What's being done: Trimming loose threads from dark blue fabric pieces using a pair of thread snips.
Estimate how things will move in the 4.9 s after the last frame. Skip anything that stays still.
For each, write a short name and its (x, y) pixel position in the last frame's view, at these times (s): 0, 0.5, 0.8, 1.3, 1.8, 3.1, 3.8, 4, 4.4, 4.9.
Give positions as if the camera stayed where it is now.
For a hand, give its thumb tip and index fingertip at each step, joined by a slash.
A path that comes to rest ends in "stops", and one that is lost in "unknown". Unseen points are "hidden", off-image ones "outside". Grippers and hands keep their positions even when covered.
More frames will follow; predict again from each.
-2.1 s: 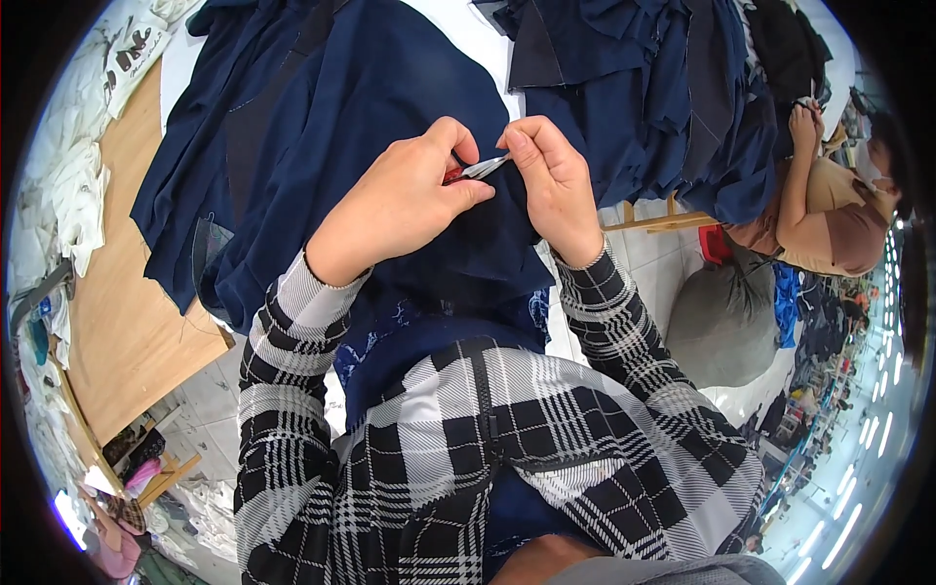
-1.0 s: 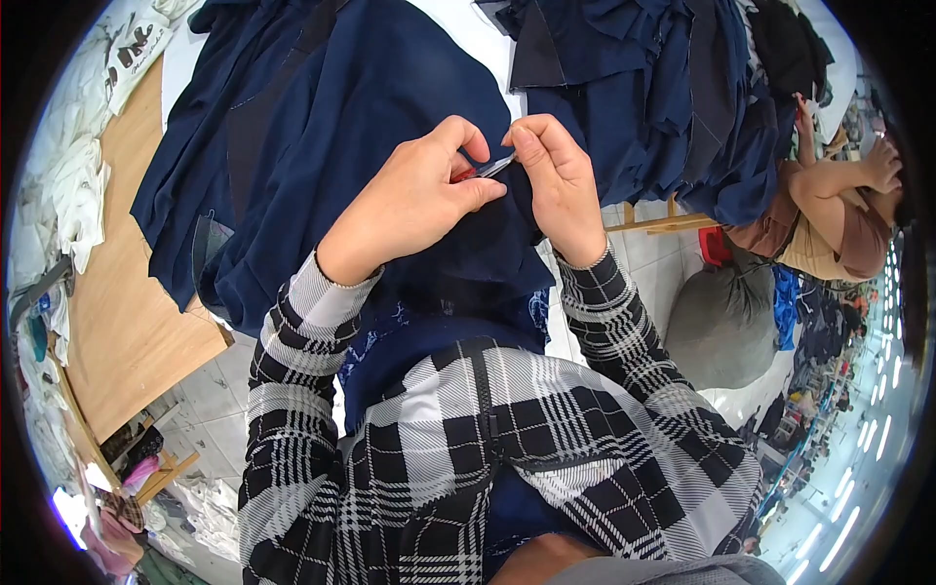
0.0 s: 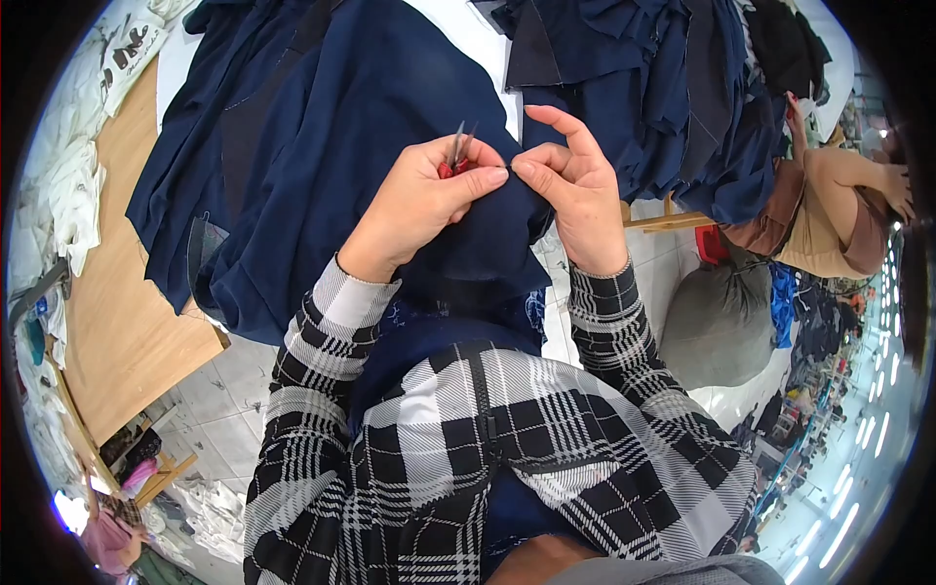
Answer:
red-handled thread snips: (455, 162) (447, 168) (445, 164) (438, 152) (432, 154) (442, 180) (444, 167) stops
left hand: (502, 165)/(500, 167) (497, 172)/(504, 161) (498, 185)/(487, 174) (494, 164)/(487, 130) (486, 159)/(485, 131) (484, 159)/(488, 165) (487, 164)/(489, 169) (488, 166)/(488, 171) (492, 177)/(488, 172) (488, 177)/(487, 174)
right hand: (523, 161)/(533, 109) (523, 168)/(537, 107) (517, 170)/(530, 108) (532, 154)/(543, 101) (539, 154)/(550, 107) (518, 177)/(530, 161) (527, 168)/(510, 168) (527, 167)/(510, 163) (523, 174)/(508, 169) (521, 178)/(510, 177)

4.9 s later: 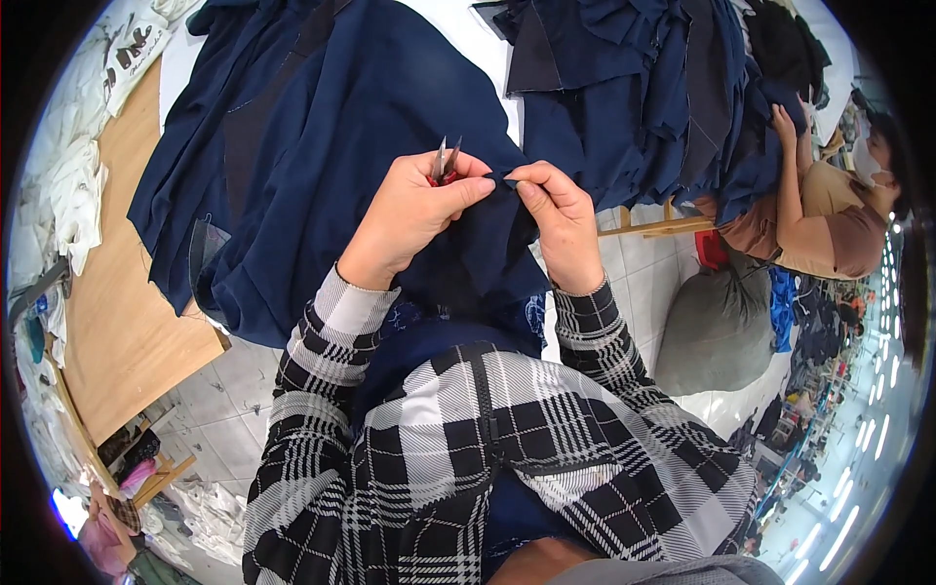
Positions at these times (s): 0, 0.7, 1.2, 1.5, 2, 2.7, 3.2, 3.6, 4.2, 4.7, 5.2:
left hand: (488, 182)/(488, 180) (475, 184)/(475, 181) (489, 205)/(473, 190) (483, 193)/(476, 184) (489, 188)/(486, 183) (483, 198)/(482, 199) (483, 189)/(484, 187) (492, 218)/(492, 185) (498, 202)/(496, 186) (498, 191)/(496, 188) (491, 195)/(487, 191)
right hand: (520, 184)/(509, 182) (508, 189)/(499, 177) (514, 182)/(502, 174) (517, 177)/(505, 175) (513, 185)/(502, 180) (503, 207)/(499, 201) (515, 203)/(505, 199) (530, 190)/(515, 189) (529, 175)/(512, 178) (527, 181)/(512, 179) (515, 194)/(505, 187)

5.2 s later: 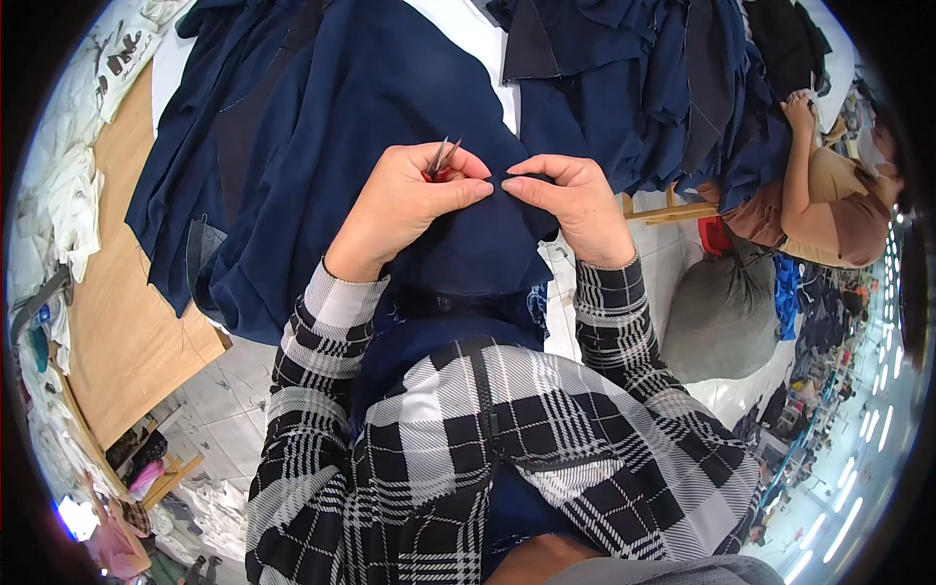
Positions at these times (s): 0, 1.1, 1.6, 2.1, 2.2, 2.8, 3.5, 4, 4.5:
red-handled thread snips: (437, 168) (455, 172) (444, 179) (436, 179) (435, 176) (438, 170) (189, 213) (97, 253) hidden
dark blue fabric piece: (379, 130) (381, 129) (378, 131) (375, 133) (378, 132) (375, 130) (353, 197) (340, 163) (315, 167)
left hand: (487, 185)/(483, 181) (495, 176)/(490, 162) (485, 152)/(482, 168) (469, 148)/(472, 169) (463, 144)/(470, 164) (480, 185)/(482, 162) (260, 275)/(241, 264) (118, 218)/(118, 225) (71, 159)/(78, 140)
right hand: (513, 183)/(502, 176) (515, 168)/(499, 166) (508, 180)/(495, 173) (512, 178)/(497, 172) (514, 179)/(499, 171) (517, 178)/(513, 166) (586, 127)/(587, 109) (692, 23)/(682, 5) outside

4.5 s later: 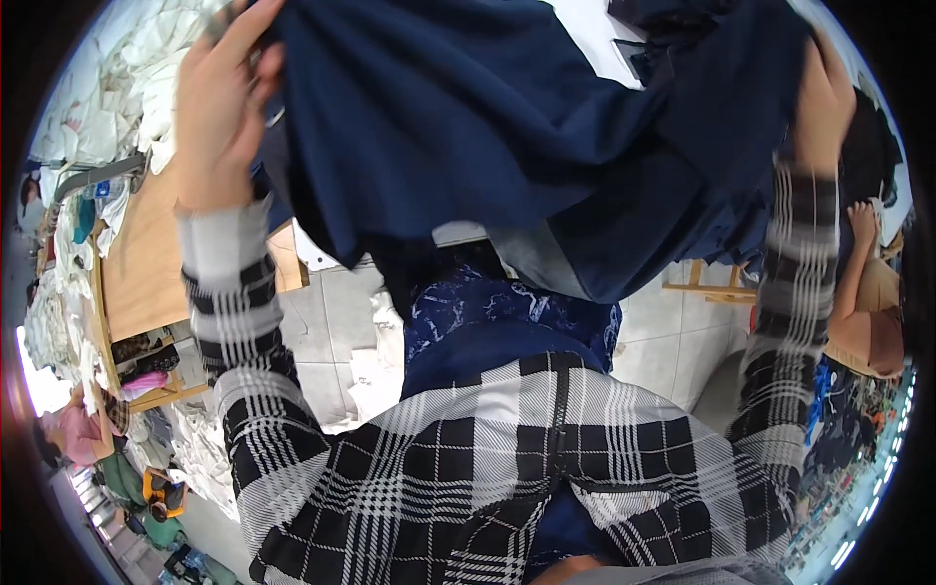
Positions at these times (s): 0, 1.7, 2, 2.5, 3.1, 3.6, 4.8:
red-handled thread snips: hidden (423, 156) (437, 118) (405, 175) (430, 225) (453, 272) (497, 166)
dark blue fabric piece: (519, 139) (480, 98) (492, 90) (494, 111) (493, 142) (493, 137) (492, 101)
left hand: (254, 10)/(263, 0) (443, 120)/(456, 123) (468, 109)/(482, 118) (434, 165)/(433, 171) (503, 263)/(495, 250) (482, 261)/(465, 213) (540, 190)/(547, 158)
right hand: (813, 39)/(806, 17) (502, 211)/(514, 155) (572, 143)/(563, 119) (559, 192)/(553, 187) (549, 199)/(553, 210) (515, 229)/(524, 233) (578, 185)/(569, 176)

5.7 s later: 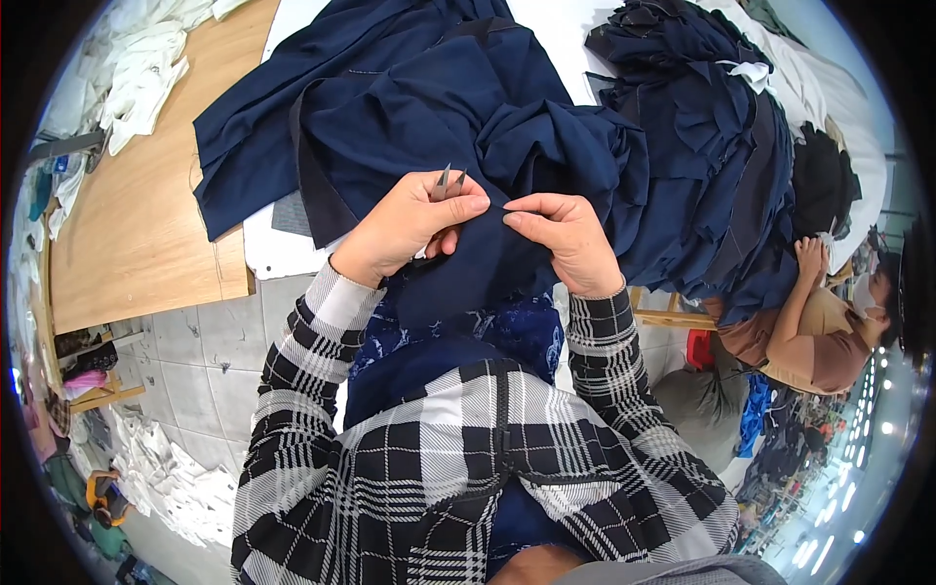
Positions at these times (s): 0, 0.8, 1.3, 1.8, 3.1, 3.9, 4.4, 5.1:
red-handled thread snips: (443, 195) (437, 195) (408, 184) (467, 226) (446, 204) (432, 179) (472, 208) (475, 210)
left hand: (484, 199)/(485, 210) (476, 191)/(477, 209) (442, 191)/(435, 156) (484, 243)/(463, 215) (480, 188)/(488, 205) (470, 177)/(471, 172) (482, 224)/(461, 200) (483, 227)/(462, 207)

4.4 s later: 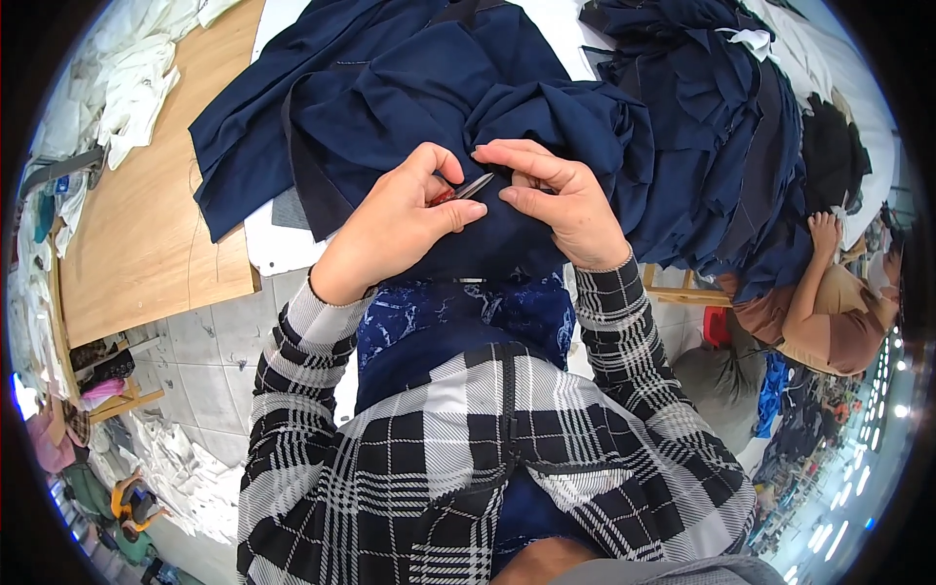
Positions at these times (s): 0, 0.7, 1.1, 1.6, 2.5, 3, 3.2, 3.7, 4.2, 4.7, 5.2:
red-handled thread snips: (467, 190) (471, 192) (473, 193) (474, 191) (428, 180) (425, 165) (465, 217) (480, 240) stops
left hand: (478, 206)/(455, 183) (480, 209)/(457, 190) (483, 208)/(460, 190) (486, 202)/(465, 191) (483, 197)/(467, 142) (457, 183)/(449, 152) (489, 208)/(497, 200) (503, 210)/(507, 206) stops
right hand: (508, 200)/(485, 154) (503, 202)/(479, 159) (503, 203)/(479, 160) (503, 202)/(479, 159) (515, 198)/(510, 134) (522, 187)/(520, 135) (524, 184)/(518, 138) (526, 180)/(513, 143) (526, 183)/(513, 142) (523, 182)/(514, 138) (518, 179)/(512, 137)

